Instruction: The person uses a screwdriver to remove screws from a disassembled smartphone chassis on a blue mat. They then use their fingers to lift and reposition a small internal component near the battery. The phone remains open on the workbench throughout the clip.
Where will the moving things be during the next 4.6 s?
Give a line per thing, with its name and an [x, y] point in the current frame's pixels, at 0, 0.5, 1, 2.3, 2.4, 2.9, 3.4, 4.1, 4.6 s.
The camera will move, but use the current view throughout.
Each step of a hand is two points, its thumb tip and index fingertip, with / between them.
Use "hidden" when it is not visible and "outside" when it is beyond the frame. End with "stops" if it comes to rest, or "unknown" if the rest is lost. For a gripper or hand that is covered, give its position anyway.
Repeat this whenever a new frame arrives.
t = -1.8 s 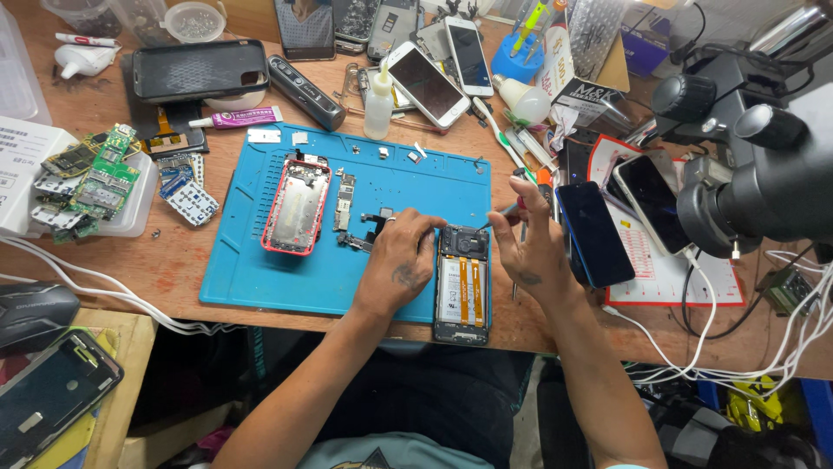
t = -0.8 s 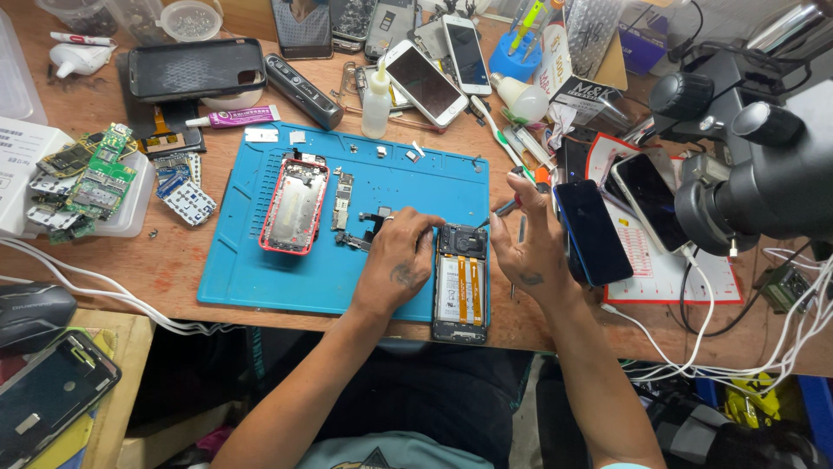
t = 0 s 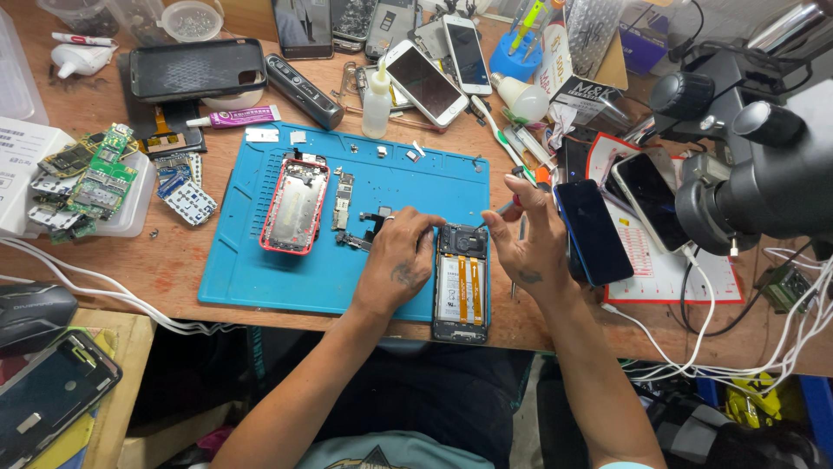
red-capped precision screwdriver: [505, 210] [505, 209] [503, 211] [528, 174] [513, 168] [477, 159] [465, 159] [501, 224] [497, 231]
right hand: [488, 215]/[510, 177] [488, 216]/[510, 177] [482, 218]/[507, 178] [514, 187]/[529, 151] [502, 175]/[504, 153] [473, 164]/[464, 152] [475, 159]/[467, 153] [495, 227]/[491, 220] [499, 235]/[486, 225]

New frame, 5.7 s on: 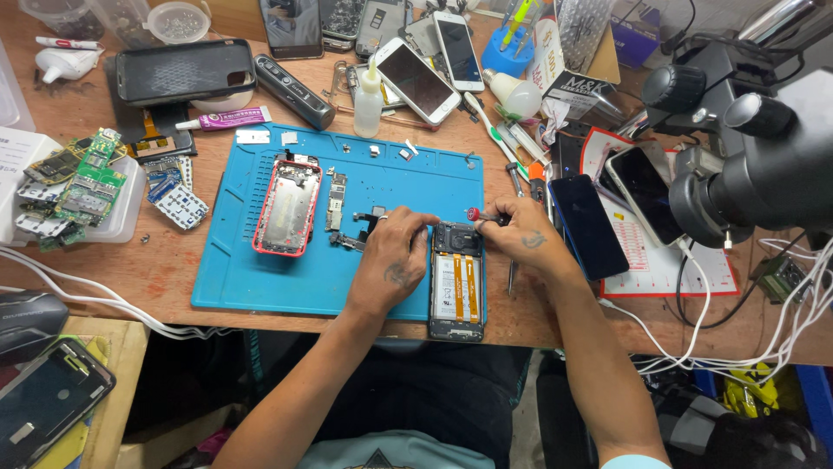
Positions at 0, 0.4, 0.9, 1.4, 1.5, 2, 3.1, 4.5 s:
red-capped precision screwdriver: [489, 218] [491, 218] [492, 220] [495, 219] [503, 209] [531, 195] [519, 204] [511, 208]
right hand: [479, 226]/[481, 228] [481, 225]/[481, 229] [479, 229]/[480, 233] [485, 225]/[481, 218] [497, 211]/[494, 206] [516, 195]/[548, 158] [501, 205]/[534, 163] [499, 215]/[517, 179]

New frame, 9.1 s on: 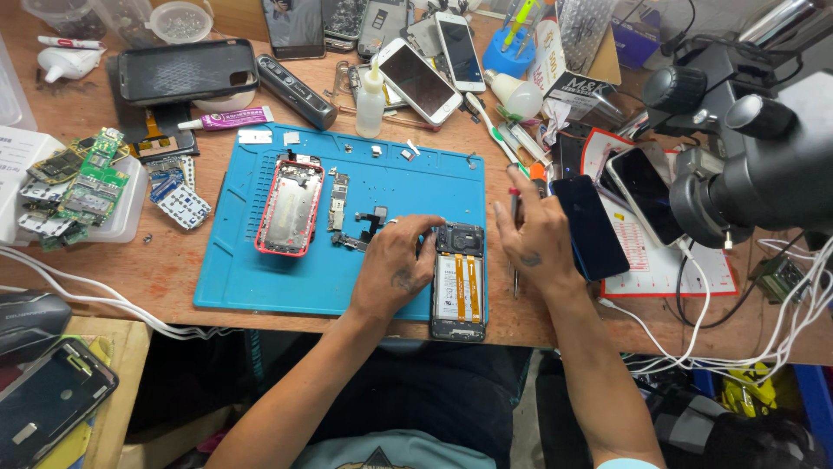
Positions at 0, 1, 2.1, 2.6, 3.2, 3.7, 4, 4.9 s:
red-capped precision screwdriver: [514, 211] [525, 228] stops
left hand: [431, 235]/[439, 223] [428, 232]/[438, 222] [430, 238]/[421, 209] [432, 248]/[430, 216] [472, 234]/[475, 206] [600, 238]/[612, 193] [605, 241]/[620, 218] [435, 254]/[430, 229]
right hand: [498, 206]/[516, 168] [469, 238]/[478, 218] [468, 271]/[473, 223] [465, 266]/[473, 225] [497, 250]/[482, 204] [588, 254]/[519, 215] [569, 253]/[526, 222] [476, 222]/[484, 217]

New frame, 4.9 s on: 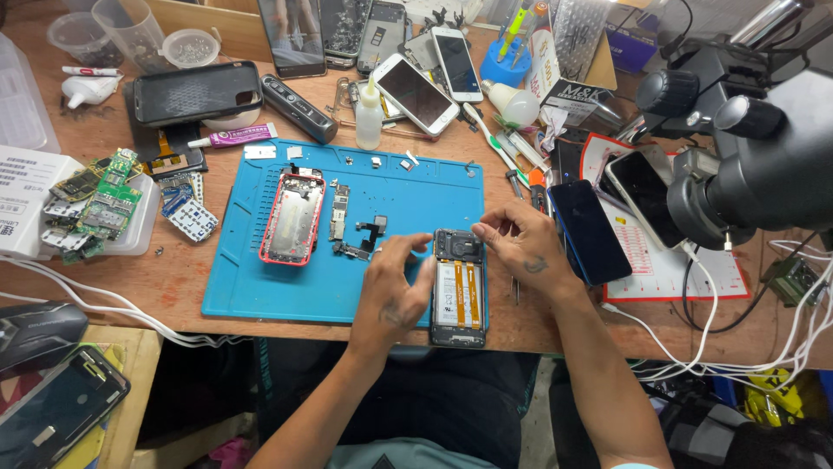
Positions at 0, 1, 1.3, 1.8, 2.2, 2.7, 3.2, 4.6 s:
tiny dark phone component: [470, 169] [470, 169] [470, 169] [470, 169] [470, 169] [468, 169] [470, 178] [454, 246]
left hand: [432, 262]/[428, 237] [465, 366]/[430, 262] [467, 367]/[430, 263] [448, 322]/[412, 263] [422, 297]/[410, 266] [420, 293]/[414, 269] [418, 294]/[415, 270] [440, 275]/[442, 241]
right hand: [475, 230]/[483, 224] [464, 240]/[469, 234] [469, 234]/[470, 226] [464, 183]/[478, 174] [465, 178]/[473, 177] [462, 176]/[476, 178] [469, 185]/[478, 185] [458, 251]/[454, 241]

